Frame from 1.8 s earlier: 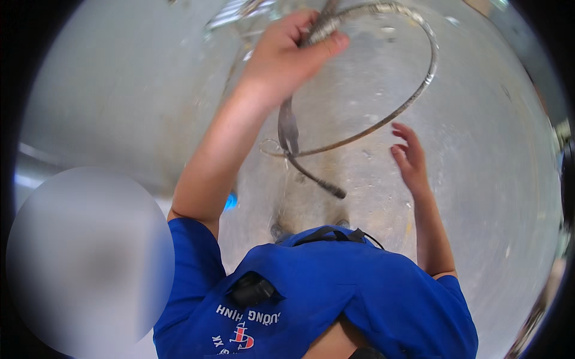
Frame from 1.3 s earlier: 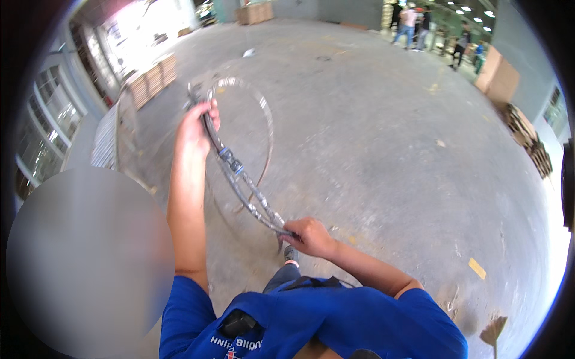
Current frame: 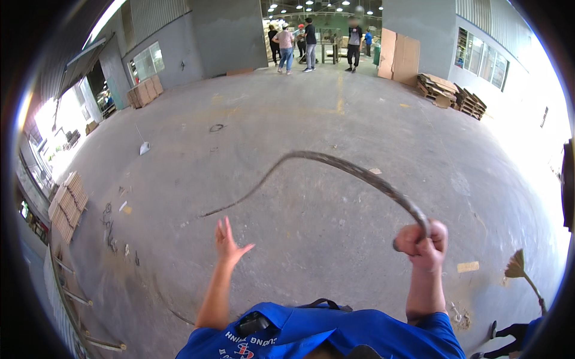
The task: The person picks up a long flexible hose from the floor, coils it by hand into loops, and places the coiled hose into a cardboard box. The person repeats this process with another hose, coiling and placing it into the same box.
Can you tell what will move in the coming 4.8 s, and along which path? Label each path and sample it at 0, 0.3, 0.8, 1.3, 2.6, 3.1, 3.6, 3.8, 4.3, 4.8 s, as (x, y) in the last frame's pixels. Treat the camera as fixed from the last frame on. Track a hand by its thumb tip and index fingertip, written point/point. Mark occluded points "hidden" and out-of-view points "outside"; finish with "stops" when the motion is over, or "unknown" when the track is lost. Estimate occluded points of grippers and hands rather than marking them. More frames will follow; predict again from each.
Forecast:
long grey flexible hose with metal fitting: (328, 162) (322, 172) (356, 126) (307, 92) (319, 65) (313, 63) (324, 57) (324, 57) (320, 48) (336, 41)
left hand: (249, 245)/(224, 220) (245, 200)/(228, 183) (274, 206)/(272, 211) (279, 98)/(283, 100) (317, 63)/(317, 63) (318, 57)/(317, 58) (329, 62)/(328, 61) (329, 64)/(328, 64) (330, 70)/(329, 69) (320, 77)/(320, 77)
right hand: (427, 243)/(410, 240) (406, 173)/(399, 178) (425, 122)/(421, 124) (356, 140)/(354, 138) (335, 65)/(336, 63) (321, 59)/(321, 62) (328, 53)/(327, 56) (327, 56)/(326, 58) (327, 43)/(327, 44) (342, 33)/(342, 35)

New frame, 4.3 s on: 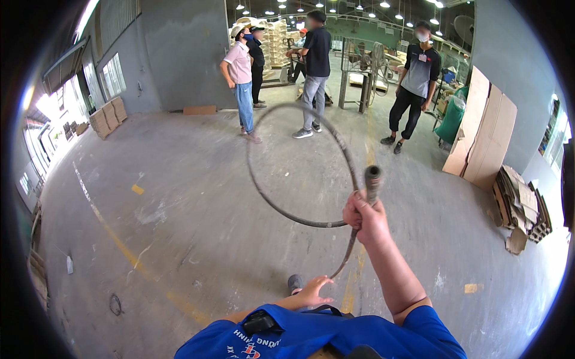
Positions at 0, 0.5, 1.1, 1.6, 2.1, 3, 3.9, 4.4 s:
long grey flexible hose with metal fitting: (314, 180) (396, 112) (399, 129) (357, 118) (361, 113) (371, 84) (377, 87) (376, 72)
left hand: (331, 298)/(330, 282) (307, 243)/(306, 242) (307, 140)/(301, 147) (357, 113)/(356, 114) (351, 108)/(349, 108) (352, 120)/(349, 129) (360, 91)/(360, 91) (371, 70)/(373, 70)
right hand: (354, 196)/(356, 209) (452, 110)/(448, 122) (414, 133)/(415, 137) (357, 113)/(357, 118) (362, 109)/(362, 110) (378, 74)/(379, 75) (386, 82)/(386, 84) (385, 74)/(384, 74)

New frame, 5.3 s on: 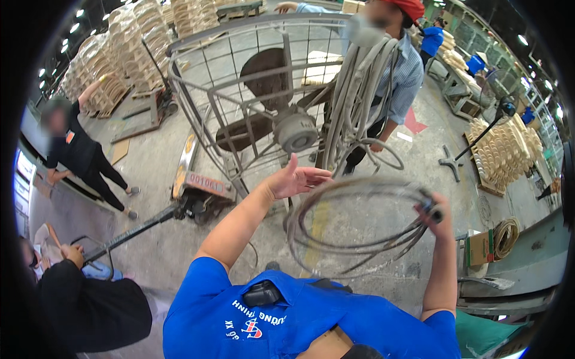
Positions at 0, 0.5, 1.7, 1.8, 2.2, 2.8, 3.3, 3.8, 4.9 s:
long grey flexible hose with metal fitting: (359, 223) (436, 141) (286, 235) (277, 236) (277, 152) (349, 198) (262, 261) (203, 308) (321, 209)
left hand: (297, 154)/(330, 175) (308, 271)/(308, 275) (260, 280)/(256, 229) (254, 280)/(248, 223) (329, 286)/(335, 290) (187, 232)/(194, 233) (159, 259)/(150, 248) (125, 328)/(117, 316) (170, 157)/(176, 156)
right hand: (413, 210)/(419, 198) (483, 162)/(482, 167) (325, 199)/(326, 172) (323, 209)/(313, 182) (338, 142)/(344, 144) (401, 180)/(405, 176) (301, 225)/(293, 221) (213, 271)/(202, 264) (363, 235)/(371, 229)

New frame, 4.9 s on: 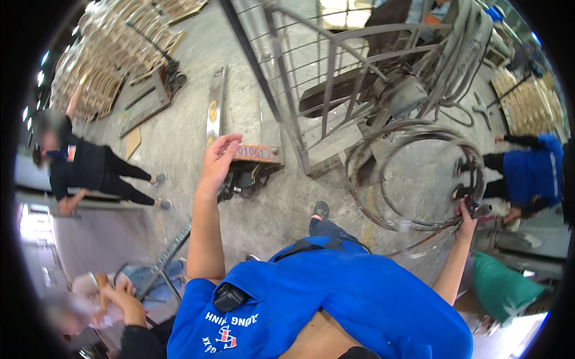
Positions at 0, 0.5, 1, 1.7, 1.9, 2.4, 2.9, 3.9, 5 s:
long grey flexible hose with metal fitting: (415, 175) (420, 193) (325, 203) (195, 168) (213, 108) (301, 46) (256, 55) (139, 131) (110, 182)
industrial fan in metal cage: (368, 85) (368, 85) (368, 85) (368, 85) (374, 82) (401, 92) (398, 98) (381, 87) (350, 31)
left hand: (235, 142)/(241, 138) (359, 200)/(392, 128) (302, 210)/(329, 176) (179, 157)/(180, 153) (193, 109)/(195, 106) (261, 70)/(270, 59) (225, 61)/(232, 59) (115, 126)/(115, 133) (295, 45)/(289, 47)
right hand: (460, 203)/(464, 196) (469, 203)/(477, 188) (315, 198)/(319, 188) (349, 162)/(344, 167) (352, 150)/(340, 152) (352, 153)/(344, 154) (352, 159)/(346, 160) (356, 146)/(349, 147) (360, 120)/(351, 123)

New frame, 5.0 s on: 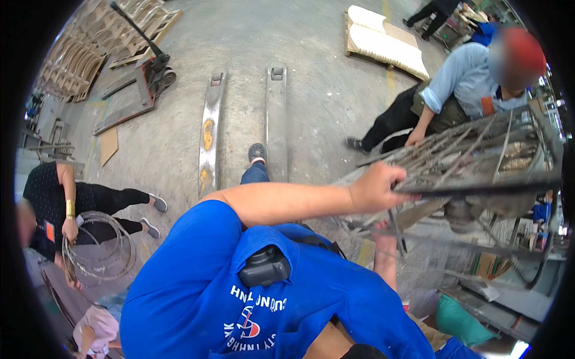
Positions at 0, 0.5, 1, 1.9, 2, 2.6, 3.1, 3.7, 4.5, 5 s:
industrial fan in metal cage: (463, 193) (423, 59) (384, 5) outside outside outside outside outside outside outside
left hand: (412, 200)/(400, 189) (405, 28)/(386, 45) outside/(362, 6) outside outside outside outside outside outside outside
right hand: (398, 219)/(387, 216) (417, 141)/(393, 140) (390, 91)/(367, 90) (346, 24)/(328, 23) (344, 22)/(326, 21) (326, 10)/(311, 8) (310, 9)/(307, 9) outside outside outside

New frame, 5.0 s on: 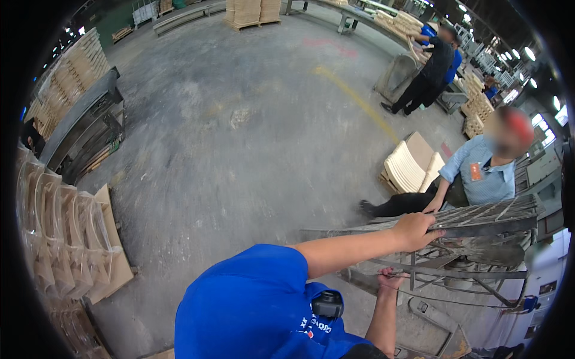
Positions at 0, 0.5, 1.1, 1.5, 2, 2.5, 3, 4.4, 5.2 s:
industrial fan in metal cage: (445, 256) (333, 202) (150, 117) (106, 114) (91, 107) (84, 109) (85, 102) (96, 76) hidden
left hand: (440, 234)/(425, 231) (269, 159)/(263, 164) (113, 122)/(117, 126) (78, 134)/(81, 136) (65, 133)/(70, 139) (64, 134)/(67, 137) (59, 136)/(67, 140) (100, 92)/(109, 75) (317, 255)/(319, 260)
right hand: (403, 270)/(393, 269) (329, 237)/(305, 233) (197, 183)/(183, 182) (138, 159)/(130, 161) (122, 152)/(117, 161) (111, 154)/(109, 160) (114, 160)/(115, 167) (186, 261)/(191, 265) (339, 343)/(381, 303)

